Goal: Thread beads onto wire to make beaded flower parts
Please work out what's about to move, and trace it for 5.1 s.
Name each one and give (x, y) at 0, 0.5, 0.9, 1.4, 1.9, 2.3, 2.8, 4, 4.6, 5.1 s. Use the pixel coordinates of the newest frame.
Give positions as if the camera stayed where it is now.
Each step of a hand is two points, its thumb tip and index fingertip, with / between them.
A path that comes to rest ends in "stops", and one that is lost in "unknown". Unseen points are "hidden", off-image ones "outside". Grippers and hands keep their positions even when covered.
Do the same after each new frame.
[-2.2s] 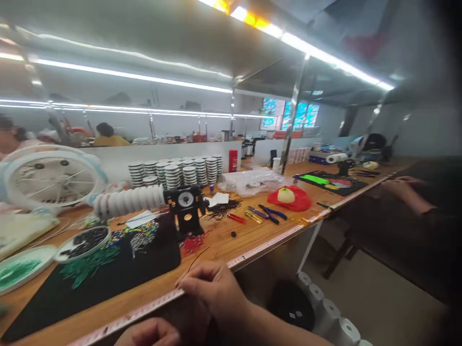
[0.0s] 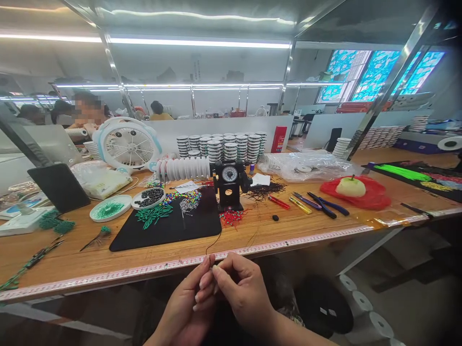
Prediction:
thin dark beading wire: (208, 253) (211, 251) (223, 249) (202, 254) (205, 256) (206, 260) (208, 266) (267, 238) (289, 245) (290, 249)
left hand: (210, 258)/(206, 275) (215, 259)/(210, 288) (229, 257)/(225, 276) (213, 263)/(206, 290) (211, 265)/(207, 293) (212, 271)/(208, 299) (212, 279)/(205, 306) (236, 233)/(236, 228) (250, 210)/(250, 214) (247, 212)/(246, 216)
right hand: (215, 269)/(214, 281) (217, 262)/(221, 277) (226, 260)/(231, 276) (218, 274)/(226, 287) (220, 270)/(228, 290) (216, 274)/(223, 294) (212, 285)/(221, 297) (260, 248)/(267, 266) (284, 258)/(295, 277) (286, 264)/(295, 282)

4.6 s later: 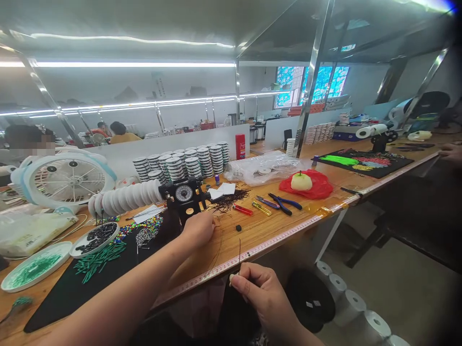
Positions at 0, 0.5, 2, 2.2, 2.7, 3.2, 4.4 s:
thin dark beading wire: (239, 259) (240, 264) (216, 276) (209, 280) (186, 265) (168, 285) (168, 281)
left hand: (211, 226)/(213, 230) (208, 229)/(209, 232) (160, 250)/(163, 251) (161, 250)/(165, 251) (161, 275)/(160, 280) (148, 305)/(154, 304) (150, 299)/(157, 304)
right hand: (233, 276)/(246, 294) (234, 283)/(246, 300) (210, 300)/(226, 317) (203, 306)/(218, 322) (178, 283)/(184, 299) (160, 306)/(157, 317) (162, 284)/(167, 301)

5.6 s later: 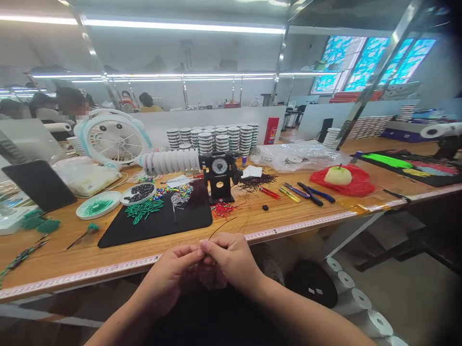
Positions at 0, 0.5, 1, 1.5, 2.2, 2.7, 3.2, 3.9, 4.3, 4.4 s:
thin dark beading wire: (211, 235) (215, 237) (229, 209) (229, 216) (232, 203) (241, 211) stops
left hand: (207, 250)/(211, 259) (209, 252)/(212, 260) (214, 218)/(212, 221) (228, 216)/(230, 216) (228, 209)/(229, 210) (235, 214)/(237, 214) (235, 213)/(238, 214) (234, 213)/(241, 217) stops
right hand: (202, 241)/(205, 262) (210, 243)/(210, 259) (246, 198)/(249, 203) (228, 246)/(234, 262) (237, 195)/(238, 204) (246, 213)/(244, 217) (228, 221)/(228, 236) (230, 219)/(230, 232) stops

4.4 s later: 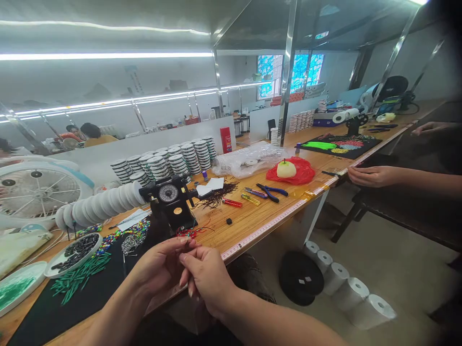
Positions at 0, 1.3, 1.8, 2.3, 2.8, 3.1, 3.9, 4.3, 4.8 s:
thin dark beading wire: (193, 236) (176, 229) (171, 230) (169, 229) (174, 217) (169, 232) (161, 222) (163, 238) (158, 224)
left hand: (189, 242)/(195, 245) (176, 230)/(177, 234) (166, 233)/(171, 241) (170, 232)/(174, 241) (170, 242)/(183, 233) (169, 228)/(169, 234) (164, 235)/(172, 236) (159, 233)/(160, 240) (159, 239)/(166, 239)
right hand: (182, 253)/(183, 270) (179, 227)/(173, 233) (176, 227)/(175, 236) (179, 231)/(174, 235) (177, 215)/(175, 221) (169, 233)/(177, 234) (162, 220)/(165, 226) (164, 242)/(169, 249) (165, 219)/(164, 223)

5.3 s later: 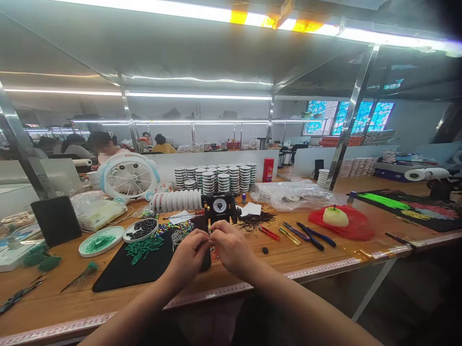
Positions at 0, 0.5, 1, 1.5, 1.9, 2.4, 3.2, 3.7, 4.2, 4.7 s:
thin dark beading wire: (210, 233) (210, 238) (209, 233) (211, 243) (214, 233) (216, 235) (217, 240) stops
left hand: (210, 241)/(214, 246) (209, 237)/(208, 244) (208, 246)/(215, 251) (210, 237)/(209, 246) (212, 242)/(218, 248) (207, 246)/(217, 240) (218, 239)/(214, 243) (217, 238)/(217, 235) (216, 230)/(214, 232) (217, 237)/(216, 232)
right hand: (216, 240)/(211, 244) (214, 236)/(216, 242) (215, 233)/(212, 237) (210, 248)/(213, 253) (217, 233)/(215, 238) (217, 238)/(216, 245) (219, 241)/(216, 246) (221, 237)/(217, 241) (220, 242)/(217, 245) (220, 245)/(220, 248)

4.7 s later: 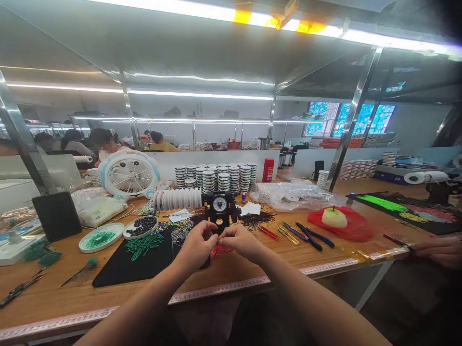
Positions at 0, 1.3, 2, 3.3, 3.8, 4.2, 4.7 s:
thin dark beading wire: (218, 236) (217, 240) (219, 238) (217, 239) (216, 237) (211, 233) (208, 234)
left hand: (217, 234)/(216, 230) (215, 241)/(216, 239) (223, 234)/(227, 240) (217, 236)/(217, 240) (216, 239)/(218, 242) (215, 236)/(216, 245) (213, 242)/(209, 251)
right hand: (220, 242)/(219, 246) (219, 243)/(219, 249) (223, 239)/(220, 243) (217, 243)/(219, 243) (221, 237)/(222, 235) (221, 235)/(215, 239) (215, 238)/(213, 241)

